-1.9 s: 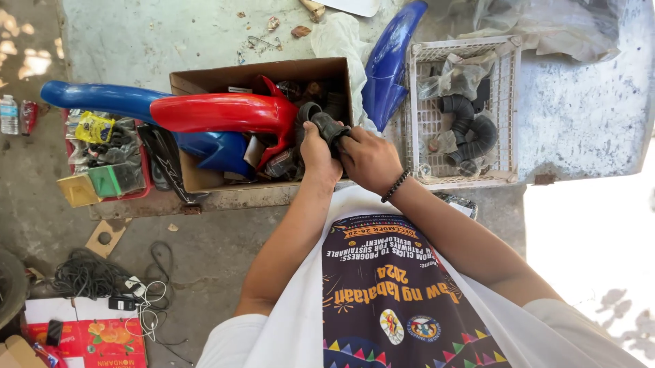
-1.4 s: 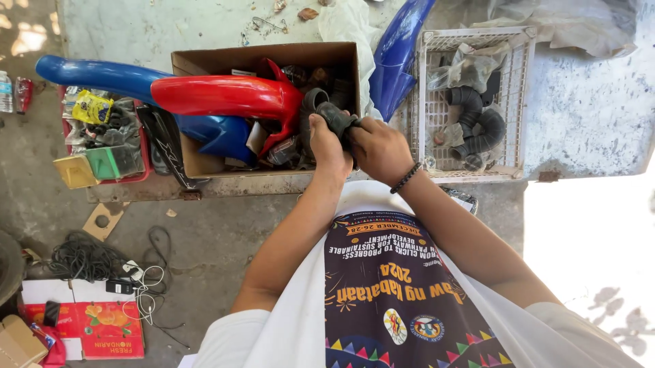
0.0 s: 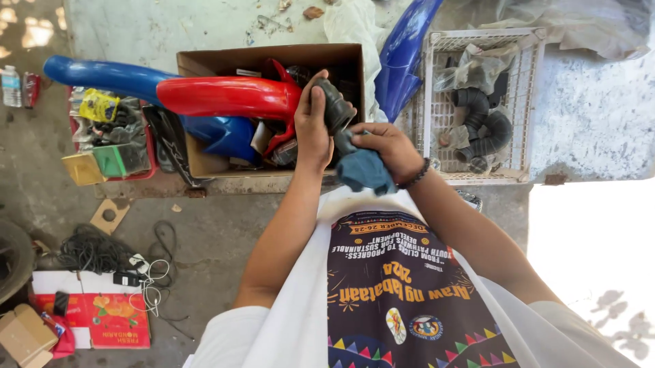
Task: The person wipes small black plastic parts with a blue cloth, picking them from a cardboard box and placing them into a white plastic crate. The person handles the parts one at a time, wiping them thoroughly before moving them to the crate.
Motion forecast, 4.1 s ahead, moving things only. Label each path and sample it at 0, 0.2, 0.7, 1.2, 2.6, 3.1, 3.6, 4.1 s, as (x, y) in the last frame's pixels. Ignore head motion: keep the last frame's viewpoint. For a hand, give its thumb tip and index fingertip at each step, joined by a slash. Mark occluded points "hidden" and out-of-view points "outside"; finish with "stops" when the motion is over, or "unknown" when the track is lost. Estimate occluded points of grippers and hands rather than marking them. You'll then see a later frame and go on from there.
blue cloth: (363, 169) (364, 134) (350, 148) (363, 144) (369, 174) (377, 162) (457, 169) (484, 168)
black rubber elbow hose: (334, 105) (329, 114) (334, 117) (347, 116) (348, 128) stops
black rubber elbow hose: (494, 136) (494, 136) (494, 136) (494, 136) (494, 136) (494, 136) (494, 136) (510, 137)
left hand: (316, 89)/(323, 73) (326, 96)/(318, 82) (326, 100)/(321, 102) (327, 103)/(348, 106) (351, 131)/(351, 144) (347, 131)/(342, 130) (456, 144)/(450, 144) (488, 157)/(473, 158)
right hand: (356, 138)/(350, 132) (375, 108)/(368, 98) (346, 127)/(346, 125) (359, 122)/(364, 121) (357, 154)/(368, 156) (376, 134)/(374, 122) (469, 146)/(469, 141) (500, 149)/(501, 149)

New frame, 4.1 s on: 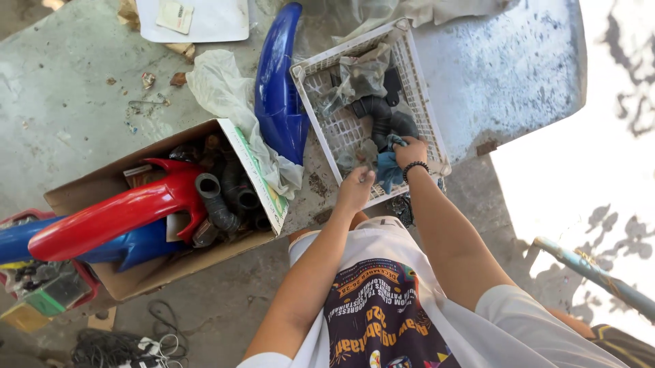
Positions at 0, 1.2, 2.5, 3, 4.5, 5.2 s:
blue cloth: (389, 166) (299, 207) (202, 211) (194, 231) (171, 244) (191, 212)
black rubber elbow hose: (403, 125) (272, 159) (227, 240) (190, 185) (171, 206) (169, 231)
left hand: (372, 171)/(365, 169) (272, 167)/(267, 169) (204, 217)/(224, 208) (157, 205)/(184, 179) (128, 216)/(149, 200) (102, 235)/(149, 215)
right hand: (396, 143)/(400, 139) (287, 183)/(280, 175) (194, 190)/(197, 194) (203, 238)/(215, 233) (186, 256)/(183, 253) (204, 219)/(203, 216)

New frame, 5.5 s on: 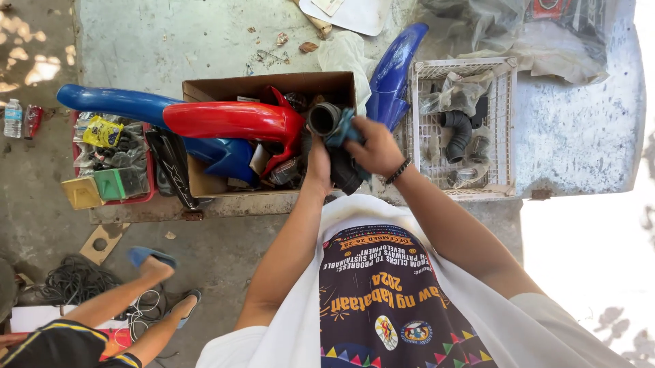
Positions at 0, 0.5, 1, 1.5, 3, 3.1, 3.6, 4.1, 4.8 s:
blue cloth: (346, 130) (359, 164) (361, 156) (405, 152) (467, 150) (474, 152) (423, 156) (360, 131) (406, 85)
black rubber elbow hose: (334, 145) (340, 146) (329, 134) (323, 135) stops
black ribbed rubber hose: (460, 130) (460, 130) (460, 130) (460, 130) (450, 135) (463, 135) (386, 117) (357, 107) (357, 116)
left hand: (314, 122)/(341, 129) (317, 132)/(329, 142) (331, 142)/(319, 135) (391, 142)/(392, 147) (464, 150)/(443, 150) (462, 144)/(457, 149) (398, 132)/(397, 127) (343, 114)/(357, 125) (351, 119)/(351, 119)
right hand: (348, 147)/(349, 132) (342, 163)/(354, 165) (348, 158)/(367, 162) (398, 151)/(406, 158) (467, 150)/(466, 158) (469, 151)/(470, 158) (423, 153)/(422, 154) (364, 136)/(372, 135) (404, 89)/(406, 92)

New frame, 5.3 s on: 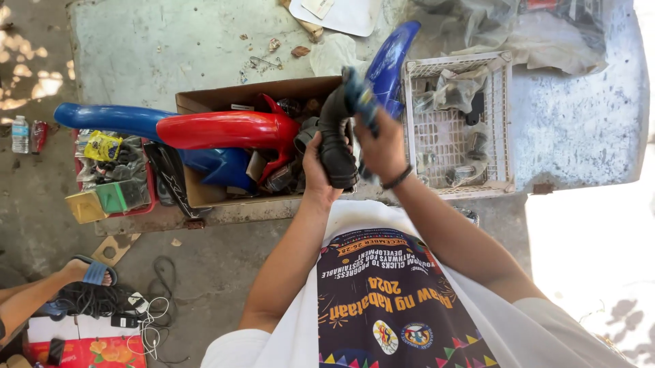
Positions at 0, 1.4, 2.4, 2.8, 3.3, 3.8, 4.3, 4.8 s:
blue cloth: (361, 100) (363, 151) (457, 141) (485, 165) (477, 170) (479, 158) (447, 132) (363, 137)
small dark part in clear plastic bag: (466, 173) (466, 173) (466, 173) hidden hidden hidden (415, 167) (338, 128)
left hand: (315, 133)/(337, 136) (331, 136)/(328, 129) (440, 150)/(440, 151) (473, 165)/(468, 166) (465, 169)/(459, 168) (477, 165)/(457, 163) (441, 139)/(424, 138) (333, 131)/(349, 125)
right hand: (359, 116)/(359, 119) (338, 178)/(361, 167) (443, 148)/(452, 157) (472, 170)/(477, 176) (468, 174)/(478, 180) (473, 164)/(477, 169) (445, 128)/(445, 134) (355, 151)/(363, 151)

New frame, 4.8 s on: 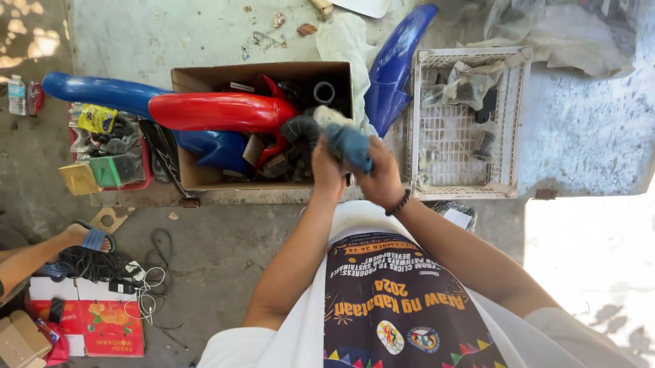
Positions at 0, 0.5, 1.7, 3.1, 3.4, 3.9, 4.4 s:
blue cloth: (350, 146) (321, 136) (372, 81) (413, 170) (460, 168) (463, 119) (447, 133)
small dark part in clear plastic bag: (331, 128) (314, 111) (343, 121) (319, 84) stops
black part in labeled plastic bag: (440, 104) (440, 104) (440, 104) (440, 104) (440, 104) (440, 104) (437, 123)
left hand: (322, 133)/(340, 128) (309, 117)/(314, 113) (319, 116)/(334, 111) (418, 147)/(414, 152) (465, 158)/(453, 160) (454, 122)/(447, 102) (431, 134)/(425, 124)
right hand: (341, 160)/(349, 161) (335, 156)/(336, 157) (348, 112)/(363, 98) (423, 151)/(420, 151) (468, 161)/(463, 166) (465, 119)/(462, 124) (448, 131)/(443, 135)

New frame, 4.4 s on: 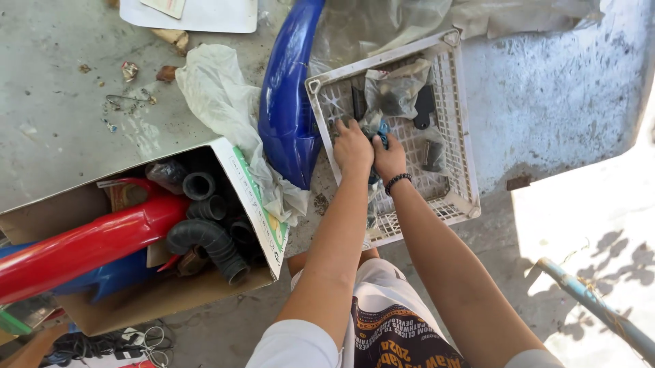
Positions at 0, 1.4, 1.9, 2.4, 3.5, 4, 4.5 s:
blue cloth: (380, 135) (237, 236) (233, 242) (206, 270) (228, 237) (326, 216) (405, 169)
black part in labeled plastic bag: (363, 125) (225, 254) (247, 262) (178, 258) (162, 197) (171, 175) (171, 175)
left hand: (361, 138)/(351, 125) (197, 251)/(228, 238) (216, 282)/(246, 231) (133, 288)/(186, 246) (138, 252)/(155, 236) (317, 199)/(320, 185) (400, 173)/(395, 163)
right hand: (379, 134)/(377, 136) (226, 258)/(248, 239) (237, 255)/(255, 250) (209, 282)/(227, 281) (227, 256)/(235, 238) (322, 225)/(328, 213) (406, 178)/(409, 172)

